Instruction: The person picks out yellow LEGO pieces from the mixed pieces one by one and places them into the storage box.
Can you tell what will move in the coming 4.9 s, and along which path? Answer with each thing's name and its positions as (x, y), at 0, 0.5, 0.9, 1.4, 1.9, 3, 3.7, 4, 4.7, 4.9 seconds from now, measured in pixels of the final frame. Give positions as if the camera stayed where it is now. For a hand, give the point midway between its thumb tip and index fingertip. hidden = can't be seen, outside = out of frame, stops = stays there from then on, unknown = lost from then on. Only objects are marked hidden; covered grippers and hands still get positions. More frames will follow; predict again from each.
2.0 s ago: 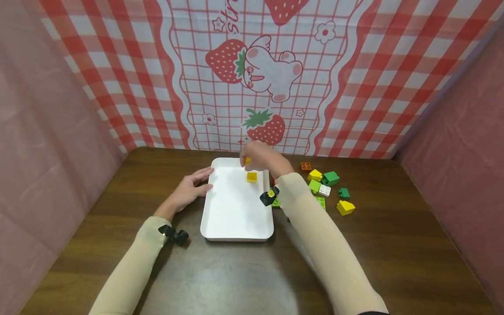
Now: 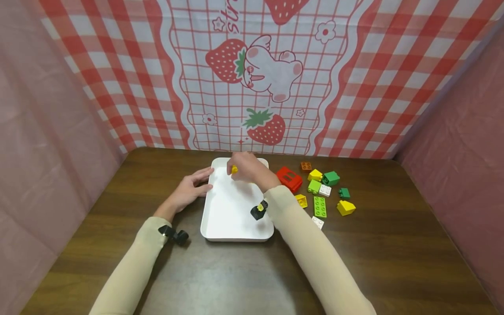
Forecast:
flat yellow square LEGO piece: (235, 170) (235, 175) (235, 177) (235, 180) stops
right hand: (235, 176) (236, 180) (237, 182) (238, 184) (237, 186) (236, 187) (237, 188) (237, 188) (236, 182) (236, 180)

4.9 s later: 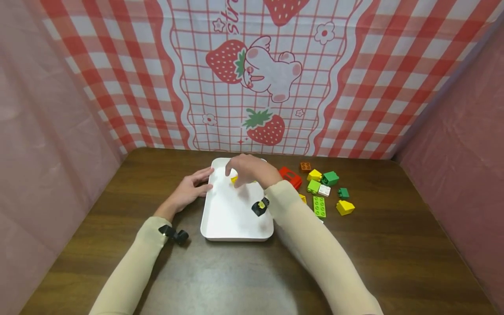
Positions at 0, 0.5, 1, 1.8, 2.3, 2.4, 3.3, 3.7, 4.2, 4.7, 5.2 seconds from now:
right hand: (236, 180) (237, 178) (231, 172) (235, 178) (241, 183) (243, 184) (258, 188) (268, 190) (277, 194) (290, 193) (297, 189)

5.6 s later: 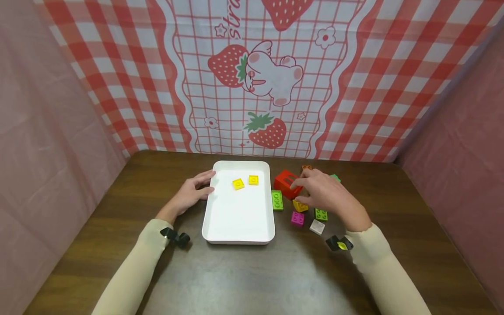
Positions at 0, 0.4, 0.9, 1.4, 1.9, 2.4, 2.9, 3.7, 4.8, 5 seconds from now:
right hand: (299, 195) (300, 198) (299, 203) (299, 205) (298, 207) (297, 207) (297, 208) (299, 209) (299, 205) (298, 203)

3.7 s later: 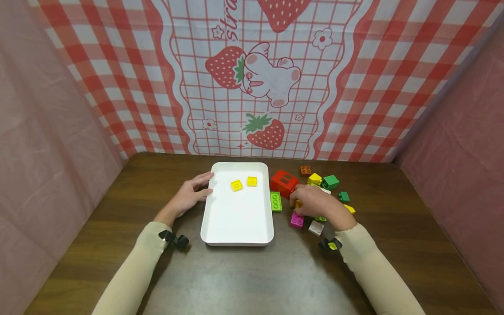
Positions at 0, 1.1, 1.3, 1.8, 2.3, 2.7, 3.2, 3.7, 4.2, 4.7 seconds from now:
tall yellow square LEGO brick: (298, 204) (299, 199) (298, 198) (296, 194) (295, 187) (294, 182) (294, 181) (295, 180) (294, 173) (294, 171)
right hand: (297, 210) (298, 206) (297, 203) (295, 198) (294, 189) (294, 183) (293, 181) (294, 181) (293, 175) (293, 173)

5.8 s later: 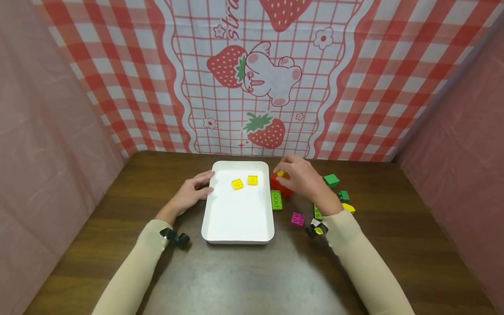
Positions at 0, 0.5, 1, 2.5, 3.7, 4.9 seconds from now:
tall yellow square LEGO brick: (281, 173) (273, 174) (266, 174) (253, 177) (252, 191) (252, 193)
right hand: (280, 177) (271, 177) (264, 177) (253, 182) (254, 199) (254, 201)

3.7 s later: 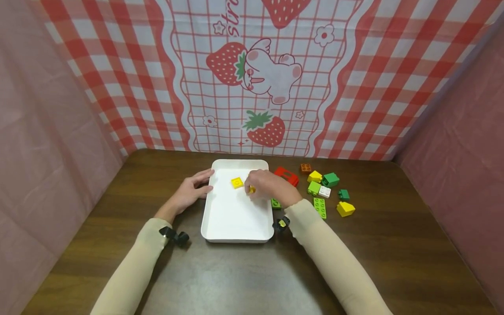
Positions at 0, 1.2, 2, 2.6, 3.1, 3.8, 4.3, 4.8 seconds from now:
right hand: (253, 198) (253, 200) (251, 198) (252, 193) (253, 186) (254, 182) (256, 179) (260, 177)

